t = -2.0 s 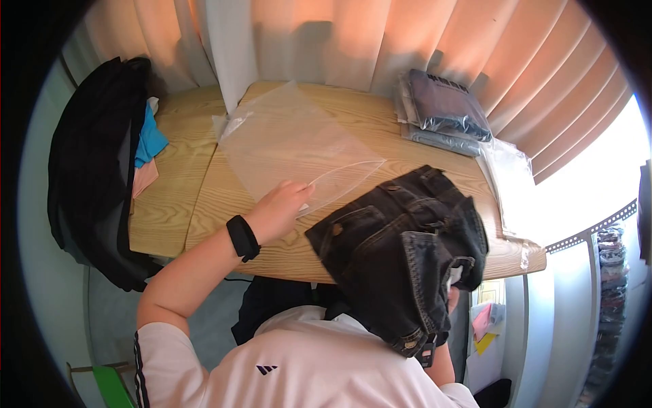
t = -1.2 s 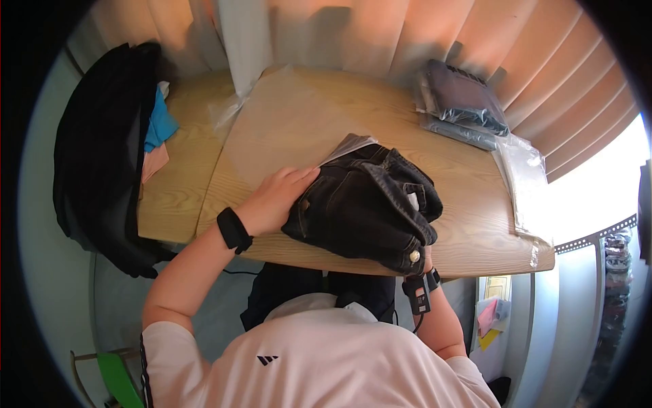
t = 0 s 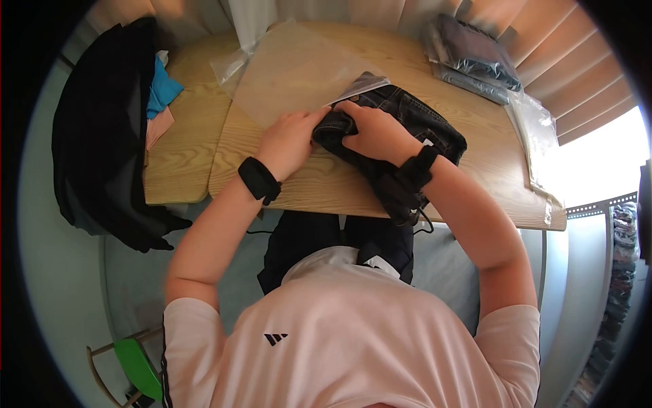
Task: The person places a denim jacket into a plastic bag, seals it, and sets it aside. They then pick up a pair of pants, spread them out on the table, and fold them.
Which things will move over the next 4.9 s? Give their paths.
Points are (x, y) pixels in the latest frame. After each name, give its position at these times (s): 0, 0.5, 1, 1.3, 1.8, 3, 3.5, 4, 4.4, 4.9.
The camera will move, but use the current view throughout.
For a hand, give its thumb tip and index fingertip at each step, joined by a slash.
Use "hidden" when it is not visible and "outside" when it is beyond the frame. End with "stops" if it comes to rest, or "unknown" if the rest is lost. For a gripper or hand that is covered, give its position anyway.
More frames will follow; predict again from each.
folded black denim jacket: (392, 143) (392, 139) (389, 137) (390, 134) (392, 134) (374, 134) (363, 140) (336, 163) (334, 167) (334, 172)
left hand: (309, 140)/(328, 109) (314, 126)/(322, 99) (308, 125)/(311, 121) (316, 128)/(318, 130) (322, 112)/(326, 107) (306, 145)/(308, 137) (286, 152)/(291, 140) (260, 159)/(257, 162) (259, 141)/(260, 147) (253, 141)/(254, 150)
right hand: (345, 138)/(339, 110) (354, 115)/(349, 94) (359, 101)/(355, 85) (343, 109)/(343, 88) (325, 129)/(324, 104) (349, 143)/(328, 129) (394, 104)/(393, 98) (392, 104)/(387, 116) (389, 111)/(387, 118) (394, 127)/(394, 133)

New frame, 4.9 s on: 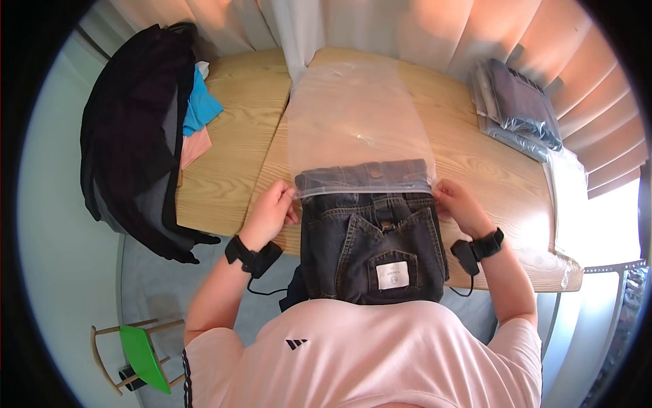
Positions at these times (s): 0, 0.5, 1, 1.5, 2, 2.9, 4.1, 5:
folded black denim jacket: (370, 233) (375, 230) (371, 231) (371, 226) (365, 219) (376, 228) (375, 234) (372, 239)
clear plastic zip bag: (359, 128) (372, 131) (360, 124) (342, 132) (345, 138) (379, 166) (412, 178) (420, 174)
left hand: (293, 190)/(293, 198) (302, 192)/(301, 202) (308, 190)/(310, 204) (326, 220)/(319, 219) (302, 212)/(289, 193) (359, 296)/(386, 251) (384, 213)/(395, 207) (407, 205)/(412, 203)
right hand: (434, 191)/(434, 197) (443, 203)/(440, 211) (339, 190)/(342, 173) (322, 212)/(320, 206) (416, 172)/(414, 169) (433, 188)/(423, 198) (401, 261)/(410, 232) (412, 240)/(413, 239)

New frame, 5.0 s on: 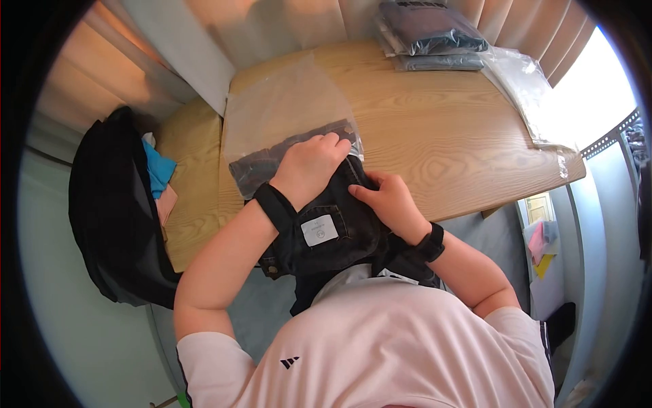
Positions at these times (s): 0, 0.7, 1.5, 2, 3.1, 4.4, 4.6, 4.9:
folded black denim jacket: (314, 204) (302, 189) (299, 172) (292, 175) (277, 168) (274, 154) (285, 146) (286, 146)
clear plastic zip bag: (290, 122) (285, 116) (274, 107) (260, 116) (240, 118) (210, 103) (223, 101) (223, 111)
left hand: (330, 160)/(333, 155) (322, 160)/(326, 156) (225, 155)/(224, 157) (236, 155)/(240, 164) (254, 203)/(262, 212) (293, 175)/(281, 162) (300, 173)/(294, 164) (307, 175)/(304, 171)
right hand: (350, 188)/(356, 188) (341, 164)/(342, 169) (348, 152)/(351, 150) (270, 239)/(244, 197) (274, 196)/(258, 174) (241, 152)/(226, 145) (246, 154)/(239, 155) (250, 173)/(247, 172)

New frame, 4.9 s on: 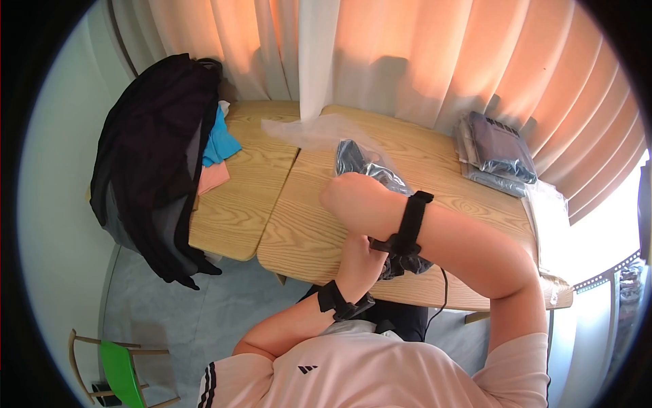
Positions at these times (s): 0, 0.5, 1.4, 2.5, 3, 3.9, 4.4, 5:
folded black denim jacket: (381, 206) (374, 205) (427, 227) (416, 235) (421, 230) (435, 224) (473, 128) (491, 135)
clear plastic zip bag: (343, 145) (340, 148) (401, 159) (399, 160) (399, 158) (418, 157) (436, 166) (447, 147)
left hand: (387, 237)/(385, 232) (380, 236)/(356, 191) (414, 232)/(422, 223) (390, 179)/(390, 178) (391, 215)/(397, 207) (373, 179)/(382, 186) (364, 83)/(355, 86) (379, 49)/(363, 46)
right hand: (350, 213)/(346, 210) (404, 191)/(393, 174) (458, 275)/(446, 272) (404, 219)/(398, 198) (440, 207)/(447, 199) (481, 195)/(474, 202) (527, 143)/(539, 157) (547, 132)/(561, 151)

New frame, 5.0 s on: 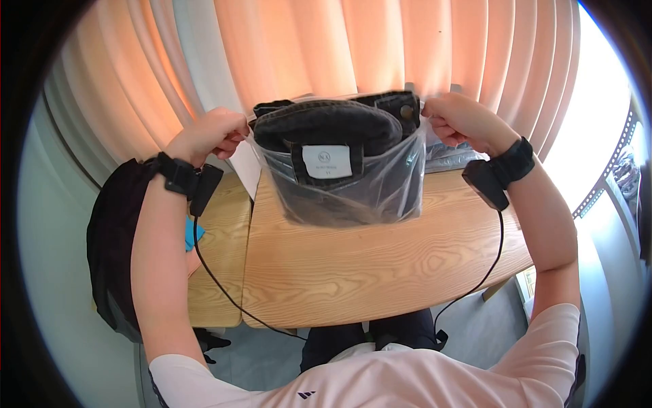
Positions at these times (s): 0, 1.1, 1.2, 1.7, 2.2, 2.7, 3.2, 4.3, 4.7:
folded black denim jacket: (339, 156) (312, 133) (309, 143) (294, 265) (348, 263) (346, 260) (341, 257) (335, 256) (335, 256)
clear plastic zip bag: (341, 171) (306, 105) (305, 112) (320, 224) (369, 262) (366, 255) (363, 253) (353, 258) (360, 255)
left hand: (244, 125)/(229, 132) (195, 62)/(190, 84) (187, 59)/(178, 81) (274, 113)/(263, 125) (287, 253)/(290, 247) (288, 293)/(288, 285) (289, 293)/(288, 288) stops
right hand: (426, 105)/(449, 114) (403, 26)/(407, 47) (412, 26)/(421, 49) (428, 181)/(445, 200) (447, 224)/(447, 232) (426, 226)/(410, 229) (395, 239)/(374, 227) (375, 249)/(357, 236) (382, 230)/(372, 226)

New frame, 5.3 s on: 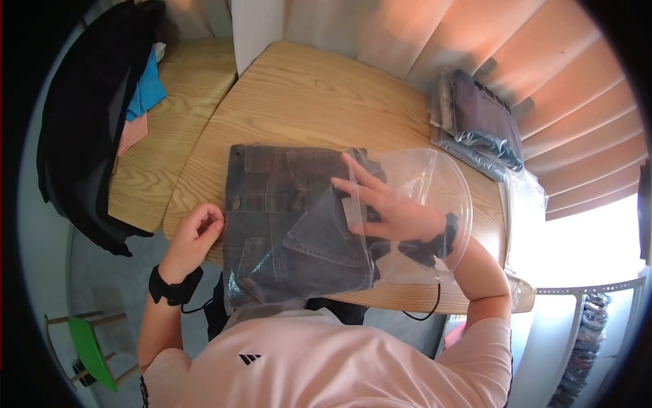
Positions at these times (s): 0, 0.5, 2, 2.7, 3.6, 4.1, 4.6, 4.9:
folded black denim jacket: (303, 222) (302, 223) (367, 274) (412, 248) (451, 151) (325, 251) (333, 248) (329, 244)
clear plastic zip bag: (341, 222) (340, 224) (400, 159) (435, 153) (445, 98) (317, 266) (328, 241) (326, 240)
left hand: (221, 224)/(220, 224) (223, 228)/(221, 223) (269, 16)/(280, 3) (306, 29)/(324, 40) (250, 5)/(286, 34) (232, 294)/(245, 278) (231, 246)/(240, 268) (238, 227)/(243, 255)
right hand: (357, 232)/(337, 191) (358, 247)/(333, 212) (529, 130)/(500, 100) (571, 192)/(562, 163) (543, 164)/(506, 154) (368, 325)/(372, 302) (403, 290)/(384, 301) (414, 271)/(389, 292)

